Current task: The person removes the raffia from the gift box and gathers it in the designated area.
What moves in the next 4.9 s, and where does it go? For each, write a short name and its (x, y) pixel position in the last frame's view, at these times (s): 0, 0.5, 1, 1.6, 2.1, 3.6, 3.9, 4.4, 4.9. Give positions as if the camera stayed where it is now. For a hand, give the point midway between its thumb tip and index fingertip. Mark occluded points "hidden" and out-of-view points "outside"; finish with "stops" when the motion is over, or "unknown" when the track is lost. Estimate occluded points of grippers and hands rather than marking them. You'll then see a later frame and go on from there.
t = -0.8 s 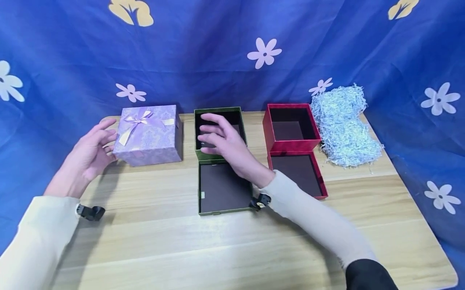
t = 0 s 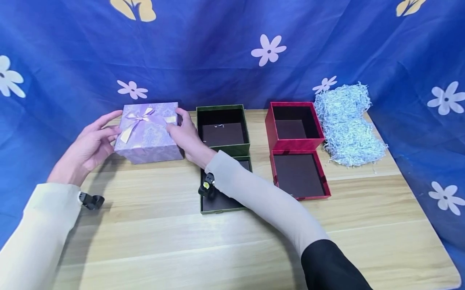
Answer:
purple gift box lid with ribbon bow: (147, 126) (147, 126) (145, 124) (130, 113) (115, 125) (148, 186) (150, 188) stops
bunch of light blue shredded raffia: hidden hidden hidden hidden (163, 127) (163, 127) (163, 127) (163, 127) (128, 127)
left hand: (107, 120) (109, 120) (104, 118) (82, 117) (64, 134) (101, 190) (105, 189) (99, 166) (110, 140)
right hand: (158, 117) (157, 118) (157, 117) (151, 109) (147, 125) (157, 183) (158, 178) (144, 135) (113, 123)

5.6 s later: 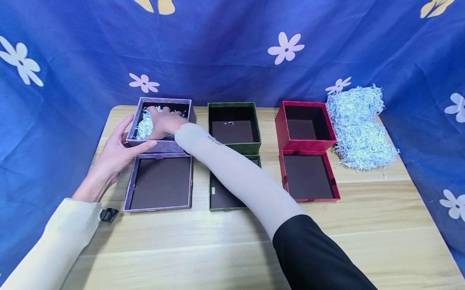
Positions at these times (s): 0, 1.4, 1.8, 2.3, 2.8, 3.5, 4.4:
bunch of light blue shredded raffia: (150, 126) (147, 119) (149, 110) (155, 105) (176, 96) (168, 94) (194, 82)
left hand: (129, 128) (133, 134) (128, 137) (125, 129) (125, 125) (131, 121) (128, 118)
right hand: (131, 123) (128, 104) (130, 88) (140, 70) (164, 63) (160, 65) (198, 51)

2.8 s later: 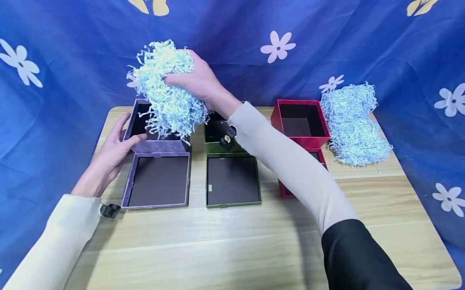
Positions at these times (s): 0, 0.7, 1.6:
bunch of light blue shredded raffia: (168, 89) (163, 89) (189, 77)
right hand: (160, 63) (156, 65) (193, 51)

